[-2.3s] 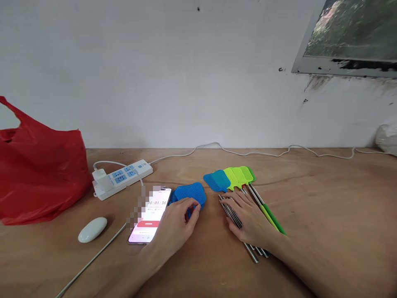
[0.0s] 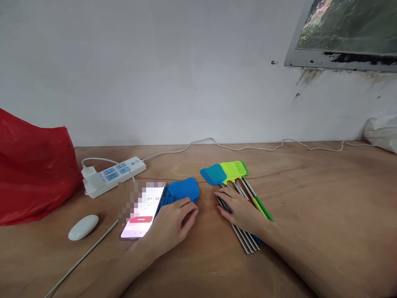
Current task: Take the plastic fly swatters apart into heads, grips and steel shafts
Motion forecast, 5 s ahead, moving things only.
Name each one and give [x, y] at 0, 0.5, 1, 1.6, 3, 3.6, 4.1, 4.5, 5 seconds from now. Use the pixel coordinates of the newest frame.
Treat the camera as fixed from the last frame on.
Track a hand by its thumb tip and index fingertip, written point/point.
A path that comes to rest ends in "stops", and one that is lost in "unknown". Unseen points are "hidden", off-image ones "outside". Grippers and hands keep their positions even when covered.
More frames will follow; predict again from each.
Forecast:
blue fly swatter head: [213, 174] [213, 174] [211, 175] [213, 163] [244, 151] [202, 170] [206, 182] [202, 192] [197, 198]
blue plastic grip: [257, 238] [257, 238] [250, 230] [261, 228] [226, 218] [253, 229] [268, 236] hidden hidden
telescopic steel shaft: [223, 185] [223, 185] [228, 197] [232, 191] [234, 182] [226, 196] [235, 209] [233, 214] [230, 213]
bunch of steel shafts: [238, 223] [230, 229] stops
left hand: [194, 211]/[197, 217] [194, 212]/[197, 218] [195, 215]/[197, 221] [200, 224]/[198, 231] [196, 226]/[188, 237] [187, 203]/[183, 212] [182, 192]/[185, 206] [181, 191]/[182, 188] [177, 190]/[188, 194]
right hand: [220, 205]/[211, 196] [229, 194]/[226, 193] [233, 202]/[236, 204] [234, 197]/[234, 194] [230, 183]/[230, 189] [227, 192]/[221, 195] [223, 197]/[238, 211] [220, 202]/[238, 219] [218, 205]/[246, 222]

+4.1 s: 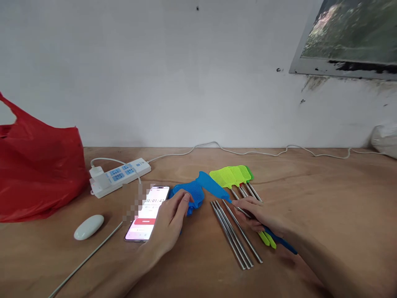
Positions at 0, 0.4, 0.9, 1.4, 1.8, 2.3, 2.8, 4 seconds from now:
blue fly swatter head: [212, 185] [208, 195] [203, 201] [201, 202] [205, 199] [205, 194] [203, 189] [197, 184]
blue plastic grip: [282, 242] hidden hidden hidden hidden hidden [289, 249] [295, 259]
left hand: [189, 194]/[191, 208] [187, 193]/[188, 191] [184, 191]/[194, 196] [196, 199]/[195, 194] [203, 206]/[199, 197] [200, 201]/[189, 188] [196, 196]/[189, 189] [190, 185]/[184, 181]
right hand: [230, 201]/[244, 216] [227, 206]/[245, 224] [225, 209]/[253, 228] [227, 210]/[241, 234] [229, 211]/[242, 224] [231, 207]/[244, 222] [227, 204]/[249, 230] [227, 203]/[239, 219]

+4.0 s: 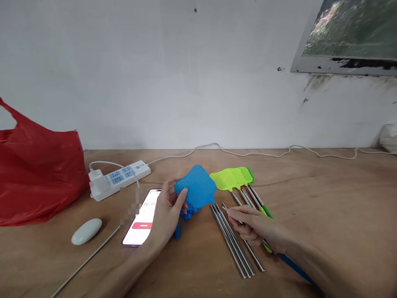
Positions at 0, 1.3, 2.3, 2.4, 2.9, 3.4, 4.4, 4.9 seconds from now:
blue fly swatter head: [195, 187] [190, 194] stops
blue plastic grip: [298, 270] [294, 278] [205, 222] [205, 223] [207, 212] [179, 213] [181, 231] [183, 217]
telescopic steel shaft: [246, 226] [258, 218] [240, 197] [240, 197] [263, 184] [250, 197] [245, 204] [251, 220]
left hand: [187, 188]/[182, 184] [191, 204]/[192, 207] [205, 227]/[199, 234] [206, 227]/[200, 234] [199, 219]/[195, 230] [191, 203]/[185, 213] [185, 206]/[186, 201] [191, 208]/[192, 210]
right hand: [226, 208]/[239, 224] [242, 192]/[248, 206] [238, 193]/[233, 197] [236, 195]/[231, 200] [264, 177]/[264, 184] [253, 183]/[253, 192] [248, 186]/[247, 195] [240, 190]/[232, 199]

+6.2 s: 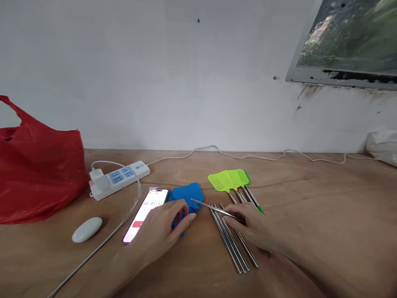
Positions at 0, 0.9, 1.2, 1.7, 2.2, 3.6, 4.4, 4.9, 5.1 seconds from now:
telescopic steel shaft: [223, 212] [219, 239] [219, 250] [221, 246] [221, 246] [219, 257] [222, 249] [220, 250] [221, 245]
left hand: [193, 214]/[188, 217] [202, 244]/[200, 250] [202, 254]/[196, 266] [200, 252]/[192, 269] [199, 247]/[201, 258] [204, 259]/[205, 271] [201, 254]/[200, 262] [202, 251]/[199, 259] [194, 243]/[185, 247]
right hand: [222, 218]/[223, 226] [228, 241]/[231, 244] [231, 247]/[237, 257] [241, 243]/[248, 255] [234, 249]/[233, 250] [227, 255]/[229, 265] [244, 249]/[243, 259] [246, 247]/[246, 258] [248, 246]/[248, 253]

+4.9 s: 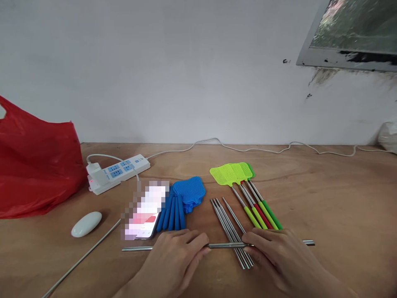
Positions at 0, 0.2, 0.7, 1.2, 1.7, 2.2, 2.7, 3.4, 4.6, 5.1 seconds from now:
telescopic steel shaft: [222, 246] [223, 241] [223, 237] [225, 240] [223, 241] [226, 248] [228, 248] [218, 242] [250, 225] [255, 240]
bunch of steel shafts: [233, 232] [233, 232] [233, 232] [233, 232] [233, 232] [233, 232] [233, 232] [233, 232] [233, 232] [241, 232]
left hand: [203, 248]/[201, 255] [195, 239]/[186, 243] [189, 236]/[179, 252] [208, 242]/[197, 251] [190, 242]/[182, 257] [197, 250]/[193, 261] [197, 253]/[192, 266] [198, 237]/[191, 250] [204, 237]/[196, 247] [197, 223]/[192, 233]
right hand: [250, 244]/[250, 254] [251, 242]/[252, 249] [257, 235]/[252, 240] [247, 242]/[247, 251] [252, 243]/[249, 242] [254, 249]/[245, 253] [256, 250]/[248, 254] [237, 245]/[240, 259] [234, 207]/[240, 211] [229, 222]/[223, 209]

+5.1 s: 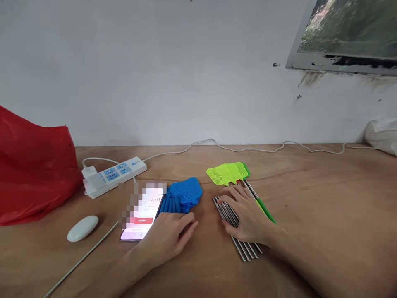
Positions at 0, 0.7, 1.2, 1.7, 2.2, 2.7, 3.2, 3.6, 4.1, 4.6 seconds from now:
telescopic steel shaft: [251, 237] [255, 242] [257, 241] [257, 244] [258, 244] [234, 199] [231, 193] [253, 240] [244, 221] [244, 221]
right hand: [226, 221]/[220, 207] [223, 213]/[220, 212] [222, 214]/[221, 211] [228, 221]/[223, 220] [225, 227]/[219, 214] [229, 245]/[219, 230] [224, 221]/[221, 221] [228, 206]/[224, 208] [241, 203]/[231, 190] [237, 198]/[230, 186]

